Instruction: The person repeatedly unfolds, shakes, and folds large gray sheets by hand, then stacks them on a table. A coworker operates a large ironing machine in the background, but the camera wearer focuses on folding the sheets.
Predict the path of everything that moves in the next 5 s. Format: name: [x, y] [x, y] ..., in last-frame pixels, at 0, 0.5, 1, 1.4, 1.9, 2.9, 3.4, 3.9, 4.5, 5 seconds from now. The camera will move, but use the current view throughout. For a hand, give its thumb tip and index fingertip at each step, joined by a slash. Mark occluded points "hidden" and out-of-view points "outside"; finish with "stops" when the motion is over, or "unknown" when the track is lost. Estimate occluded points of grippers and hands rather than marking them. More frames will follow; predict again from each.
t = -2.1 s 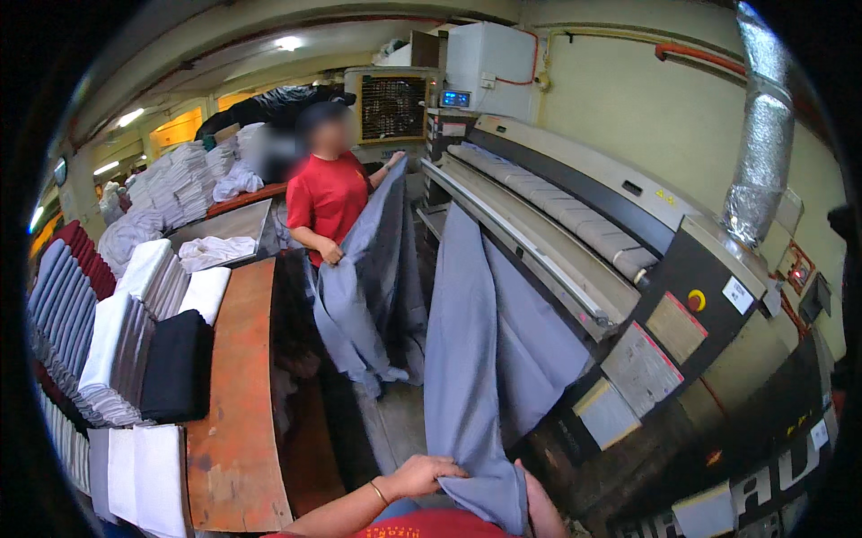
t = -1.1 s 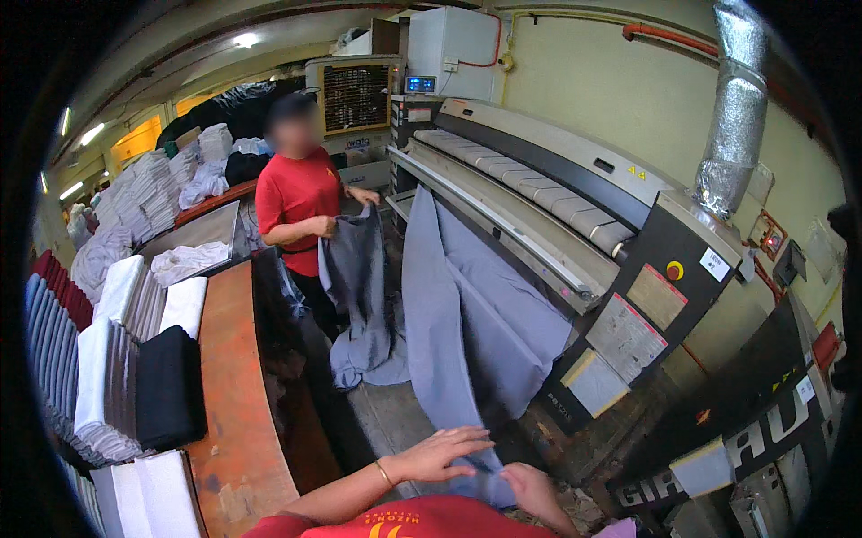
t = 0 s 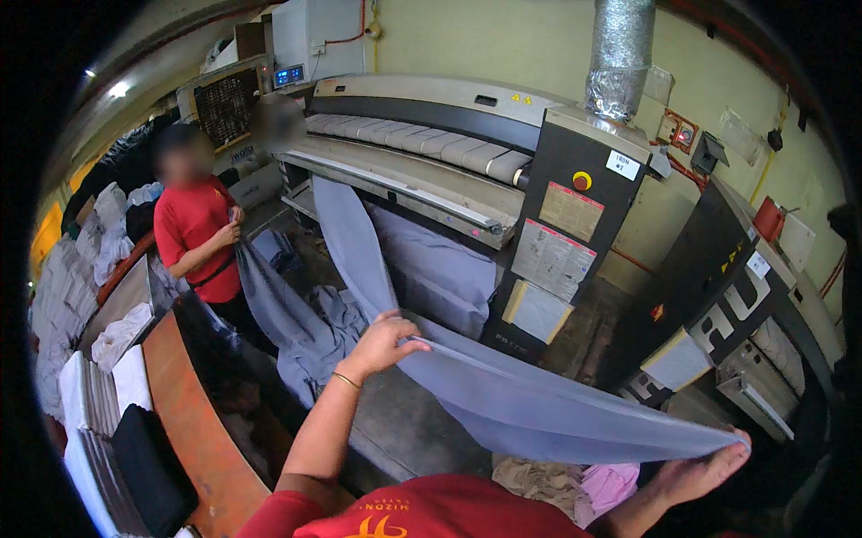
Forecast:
large gray sheet: [438, 352] [403, 313] [397, 298] [406, 304] [410, 307] [448, 311] [425, 306] [396, 313] [392, 301] [382, 300]
left hand: [426, 352]/[417, 343] [402, 337]/[399, 337] [386, 356]/[379, 354] [386, 341]/[378, 341] [442, 385]/[439, 382] [446, 422]/[442, 417] [490, 429]/[496, 427] [464, 376]/[463, 369] [400, 358]/[397, 357] [393, 383]/[388, 381]
right hand: [740, 449]/[733, 436] [681, 378]/[677, 372] [611, 333]/[603, 323] [576, 341]/[563, 336] [502, 440]/[485, 437] [472, 408]/[467, 391] [482, 435]/[489, 419] [514, 422]/[519, 414] [470, 410]/[472, 404] [441, 411]/[440, 399]

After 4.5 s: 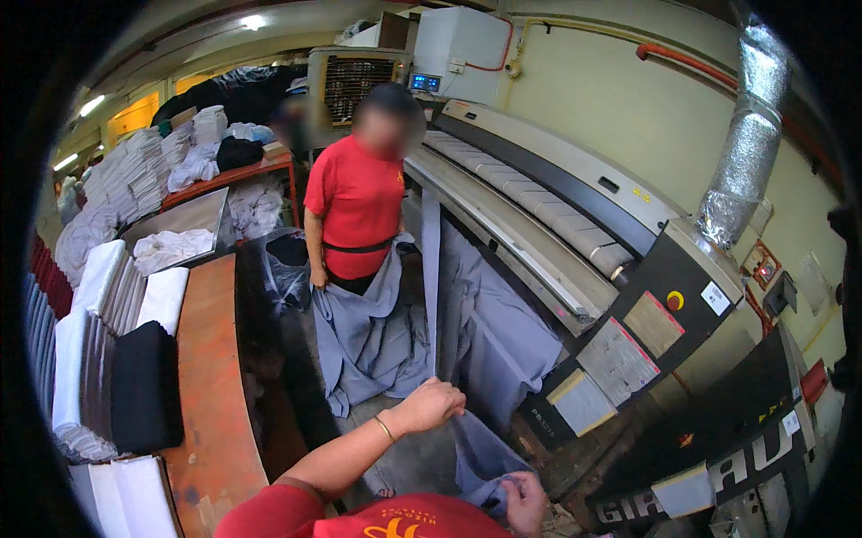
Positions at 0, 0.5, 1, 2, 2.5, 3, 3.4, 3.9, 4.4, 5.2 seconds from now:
large gray sheet: [474, 356] [466, 353] [461, 339] [461, 327] [465, 327] [457, 346] [463, 350] [476, 358] [548, 411] [526, 436]
left hand: [460, 412]/[456, 410] [443, 433]/[438, 428] [455, 452]/[455, 448] [425, 372]/[428, 371] [423, 390]/[424, 389] [415, 412]/[417, 412] [421, 421]/[422, 420] [476, 468]/[478, 467] [498, 414]/[497, 405] [572, 529]/[576, 515]
right hand: [504, 483]/[508, 478] [479, 476]/[483, 464] [464, 473]/[468, 456] [481, 472]/[481, 468] [482, 471]/[486, 470] [482, 474]/[485, 470] [482, 475]/[483, 472] [483, 477]/[486, 467] [602, 512]/[605, 503] [577, 522]/[579, 515]

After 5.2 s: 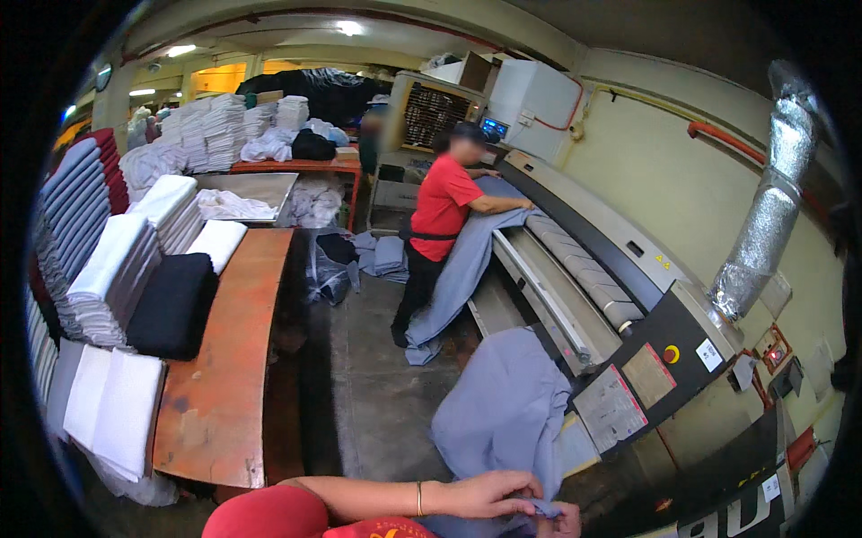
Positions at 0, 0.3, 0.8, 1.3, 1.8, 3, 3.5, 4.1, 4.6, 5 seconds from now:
large gray sheet: [505, 410] [472, 464] [372, 530] outside outside outside outside [288, 537] [235, 530] [235, 525]
left hand: [527, 508]/[534, 497] [435, 504]/[442, 495] [322, 528]/[326, 519] outside/[286, 512] outside/[275, 516] [269, 500]/[275, 501] outside [93, 434]/[85, 403] unknown
right hand: [534, 513]/[538, 507] [519, 500]/[535, 496] [609, 472]/[673, 344] [419, 486]/[425, 457] outside outside outside outside outside outside

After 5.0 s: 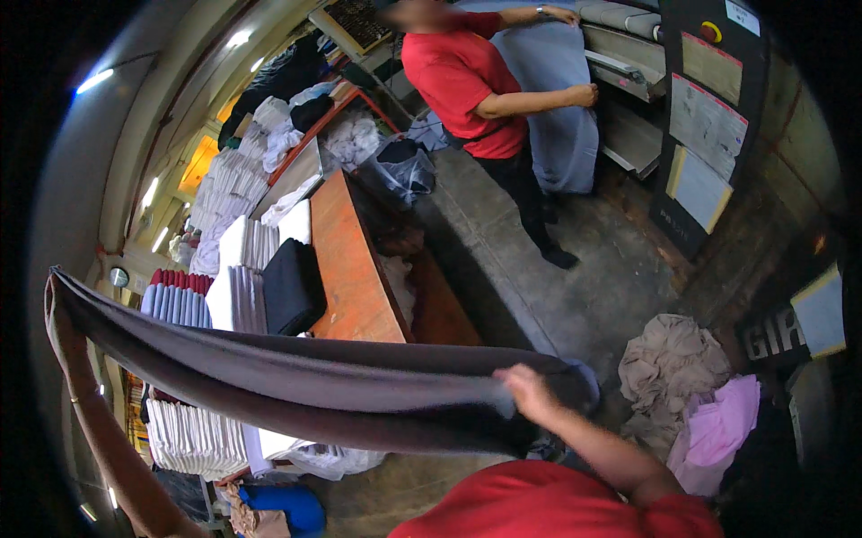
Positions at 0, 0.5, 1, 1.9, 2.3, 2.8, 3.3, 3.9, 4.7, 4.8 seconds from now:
large gray sheet: [343, 390] [315, 465] [304, 508] [261, 494] [277, 498] [328, 484] [294, 499] [277, 498] [296, 525] [303, 530]
left hand: [54, 286]/[57, 271] [69, 421]/[61, 410] outside [361, 531]/[357, 525] [355, 514]/[352, 510] [252, 501]/[248, 499] [192, 483]/[182, 478] [204, 524]/[199, 517] [244, 467]/[239, 461] [250, 467]/[242, 461]
right hand: [510, 385]/[500, 377] [486, 447]/[484, 435] [348, 433]/[346, 437] [99, 393]/[102, 395] [66, 361]/[59, 350] [476, 233]/[486, 220] [476, 224]/[457, 220] [449, 227]/[434, 224] [220, 477]/[217, 467] [238, 487]/[232, 475]

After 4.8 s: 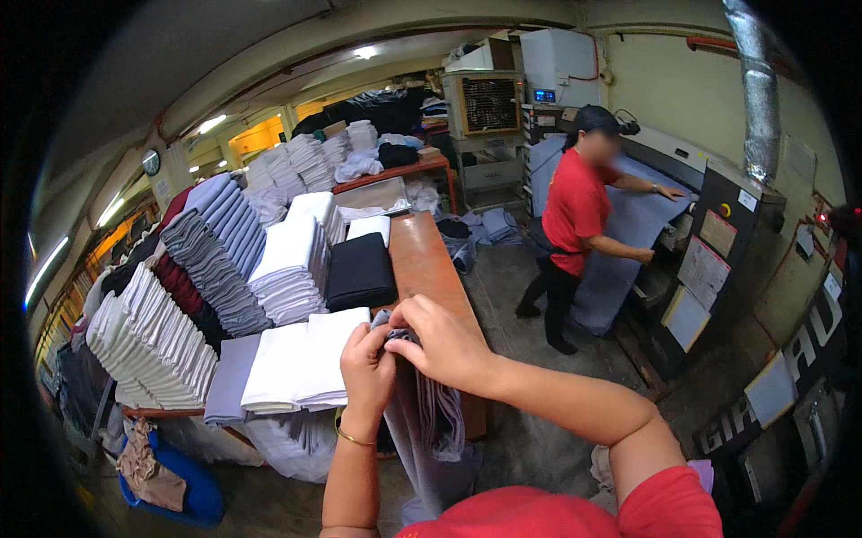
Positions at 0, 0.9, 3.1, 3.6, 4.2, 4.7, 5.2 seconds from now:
large gray sheet: [428, 430] [419, 381] [366, 243] [393, 229] [401, 256] [411, 299] [417, 303]
left hand: [387, 343]/[389, 329] [277, 302]/[278, 296] [179, 112]/[183, 118] [290, 146]/[294, 149] [335, 203]/[334, 207] [359, 260]/[347, 256] [385, 377]/[372, 371]
right hand: [392, 343]/[400, 325] [519, 389]/[517, 362] unknown

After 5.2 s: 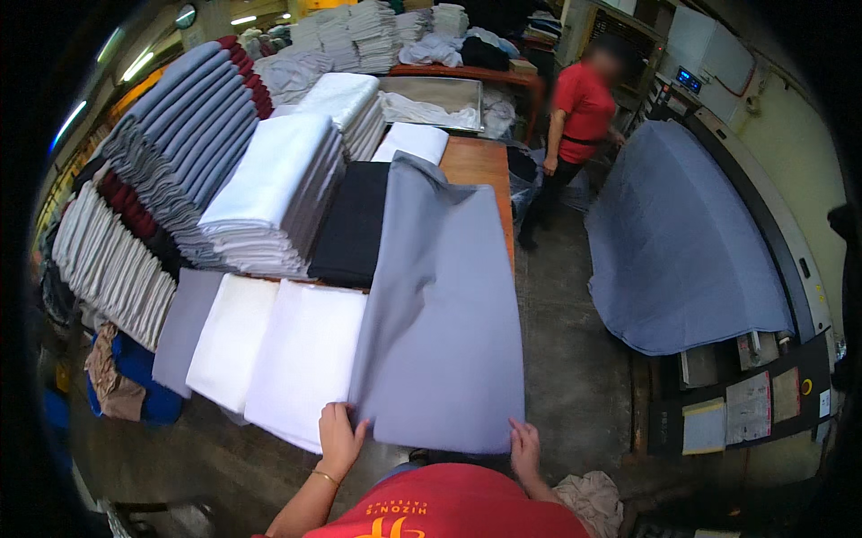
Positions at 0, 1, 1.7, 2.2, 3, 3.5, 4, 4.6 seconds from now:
large gray sheet: [444, 316] [465, 358] [475, 433] [487, 481] [376, 255] [416, 353] [431, 344] [423, 335]
left hand: [364, 421]/[350, 408] [372, 424]/[364, 425] [349, 456]/[361, 452] [148, 209]/[185, 197] [213, 338]/[213, 328] [319, 466]/[312, 465] [364, 384]/[343, 369] [361, 321]/[341, 311]
right hand: [512, 433]/[513, 420] [534, 445]/[527, 441] [593, 448]/[587, 431] [815, 290]/[790, 262] [535, 380]/[535, 379] [496, 462]/[507, 466] [499, 434]/[512, 427] [485, 343]/[495, 347]

